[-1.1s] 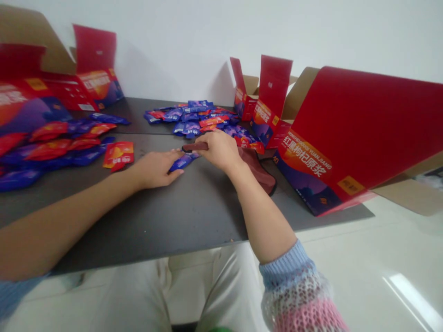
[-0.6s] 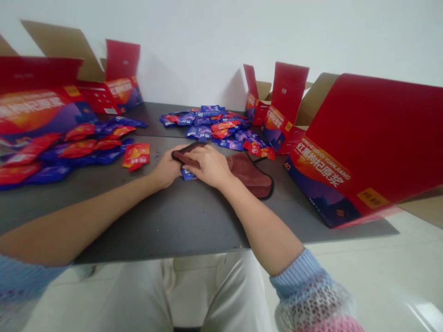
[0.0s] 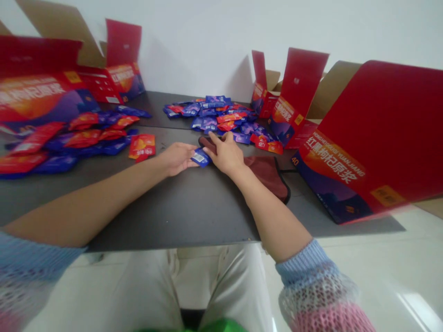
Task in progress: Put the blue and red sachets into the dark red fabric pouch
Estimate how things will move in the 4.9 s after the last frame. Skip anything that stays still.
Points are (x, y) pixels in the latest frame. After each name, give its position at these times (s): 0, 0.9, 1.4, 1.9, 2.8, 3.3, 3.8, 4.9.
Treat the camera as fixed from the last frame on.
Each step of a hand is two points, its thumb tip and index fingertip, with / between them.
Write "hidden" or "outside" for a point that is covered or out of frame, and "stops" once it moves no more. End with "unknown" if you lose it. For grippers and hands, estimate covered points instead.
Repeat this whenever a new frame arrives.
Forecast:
dark red fabric pouch: (260, 172) (270, 173) (258, 169) (246, 166) (248, 168) (250, 169) (259, 169) (259, 168)
blue sachet: (201, 157) (204, 156) (187, 159) (194, 151) (195, 147) (197, 143) (199, 165) (198, 166)
left hand: (197, 154)/(203, 146) (195, 155)/(205, 147) (192, 146)/(200, 145) (191, 140)/(202, 143) (191, 139)/(204, 144) (189, 136)/(205, 144) (193, 140)/(206, 141) (191, 154)/(199, 140)
right hand: (204, 148)/(208, 135) (216, 151)/(215, 148) (199, 158)/(200, 153) (186, 162)/(178, 157) (187, 177)/(175, 172) (189, 163)/(183, 160) (205, 149)/(203, 148) (203, 149)/(196, 146)

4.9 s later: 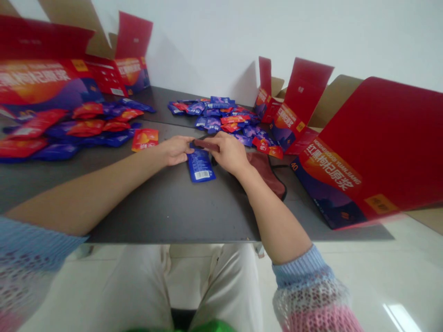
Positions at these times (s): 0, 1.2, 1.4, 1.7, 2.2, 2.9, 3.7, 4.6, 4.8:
dark red fabric pouch: (260, 170) (255, 171) (262, 170) (266, 177) (266, 174) (265, 174) (262, 174) (255, 168) (257, 169)
blue sachet: (200, 164) (195, 169) (194, 166) (193, 171) (193, 162) (132, 102) (170, 129) stops
blue sachet: hidden hidden hidden hidden hidden hidden hidden (188, 140) (200, 160)
left hand: (194, 152)/(202, 138) (198, 151)/(199, 127) (196, 153)/(198, 131) (197, 150)/(200, 141) (193, 146)/(193, 137) (127, 60)/(125, 51) (194, 126)/(187, 117) (184, 145)/(192, 146) (188, 169)/(193, 171)
right hand: (208, 148)/(200, 144) (206, 162)/(191, 167) (216, 172)/(208, 184) (217, 168)/(207, 174) (221, 156)/(210, 159) (222, 158)/(210, 160) (216, 157)/(208, 160) (214, 140)/(203, 139) (218, 146)/(203, 142)

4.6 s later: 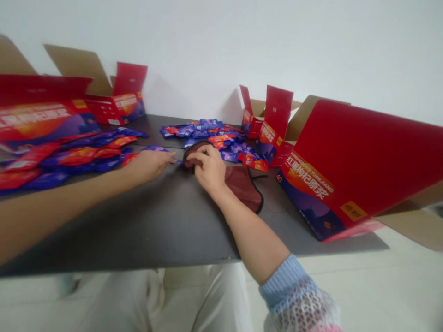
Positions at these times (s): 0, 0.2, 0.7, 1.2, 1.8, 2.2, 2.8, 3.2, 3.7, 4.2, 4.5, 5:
dark red fabric pouch: (238, 183) (240, 184) (244, 185) (246, 187) (248, 185) (263, 196) (239, 185) (243, 187) (248, 190) (245, 192) (250, 194) (242, 190)
blue sachet: (173, 160) (184, 179) (190, 179) (187, 182) (195, 185) (199, 179) (181, 174) (184, 174) (185, 173) (183, 172) (185, 173) (182, 175)
left hand: (170, 165)/(177, 166) (172, 188)/(177, 190) (178, 186)/(179, 190) (174, 194)/(179, 196) (178, 192)/(188, 191) (181, 192)/(191, 188) (175, 191)/(178, 193) (175, 191)/(178, 194) (174, 190)/(179, 193) (173, 189)/(178, 193) (173, 185)/(173, 193) (178, 179)/(189, 166)
right hand: (196, 159)/(187, 160) (201, 165)/(187, 162) (197, 169)/(190, 166) (195, 172)/(194, 167) (198, 183)/(187, 185) (214, 171)/(212, 169) (188, 181)/(181, 184) (194, 179)/(182, 177) (197, 177)/(184, 174) (190, 176)/(184, 173) (202, 171)/(198, 167) (190, 188)/(173, 188)

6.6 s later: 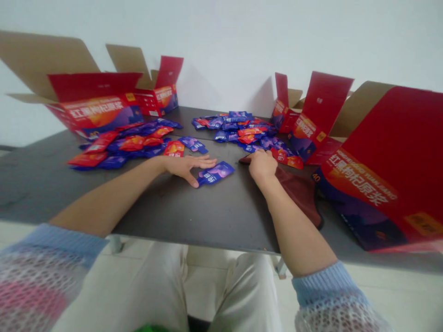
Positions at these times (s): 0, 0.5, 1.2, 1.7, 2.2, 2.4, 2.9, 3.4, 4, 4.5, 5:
dark red fabric pouch: (292, 189) (273, 182) (276, 180) (297, 188) (264, 175) (264, 174) (273, 178) (301, 193) (265, 183) (276, 185) (286, 188)
blue sachet: (215, 173) (213, 176) (211, 179) (213, 181) (215, 182) (214, 181) (217, 179) (219, 178) (211, 188) (219, 179) (220, 178)
right hand: (248, 157)/(244, 159) (219, 167)/(213, 167) (229, 178)/(215, 185) (252, 162)/(244, 162) (214, 176)/(205, 178) (213, 171)/(209, 173) (223, 187)/(209, 192) (243, 172)/(239, 169) (212, 182)/(198, 181) unknown

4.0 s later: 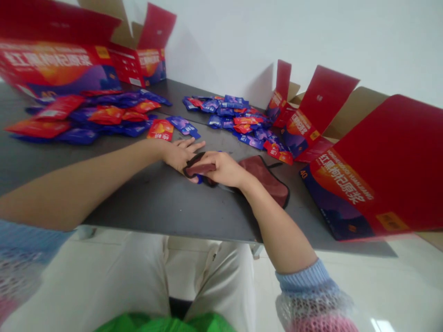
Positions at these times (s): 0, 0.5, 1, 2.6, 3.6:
dark red fabric pouch: (260, 176) (270, 179) (278, 182) (282, 184) (272, 176)
blue sachet: (202, 177) (212, 168) stops

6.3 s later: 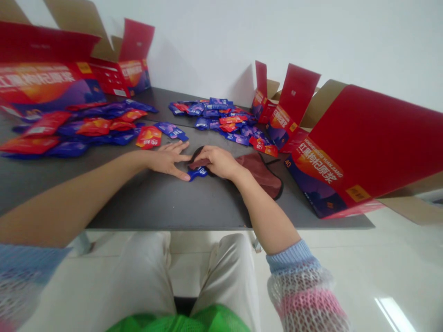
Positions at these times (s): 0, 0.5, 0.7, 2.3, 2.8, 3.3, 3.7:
dark red fabric pouch: (256, 172) (266, 173) (274, 174) hidden (255, 170) (250, 168) (255, 172)
blue sachet: (199, 171) (202, 167) hidden (204, 166) (201, 169) (203, 163) (198, 166)
right hand: (208, 161)/(193, 161) (224, 154)/(216, 151) (233, 150)/(224, 145) unknown

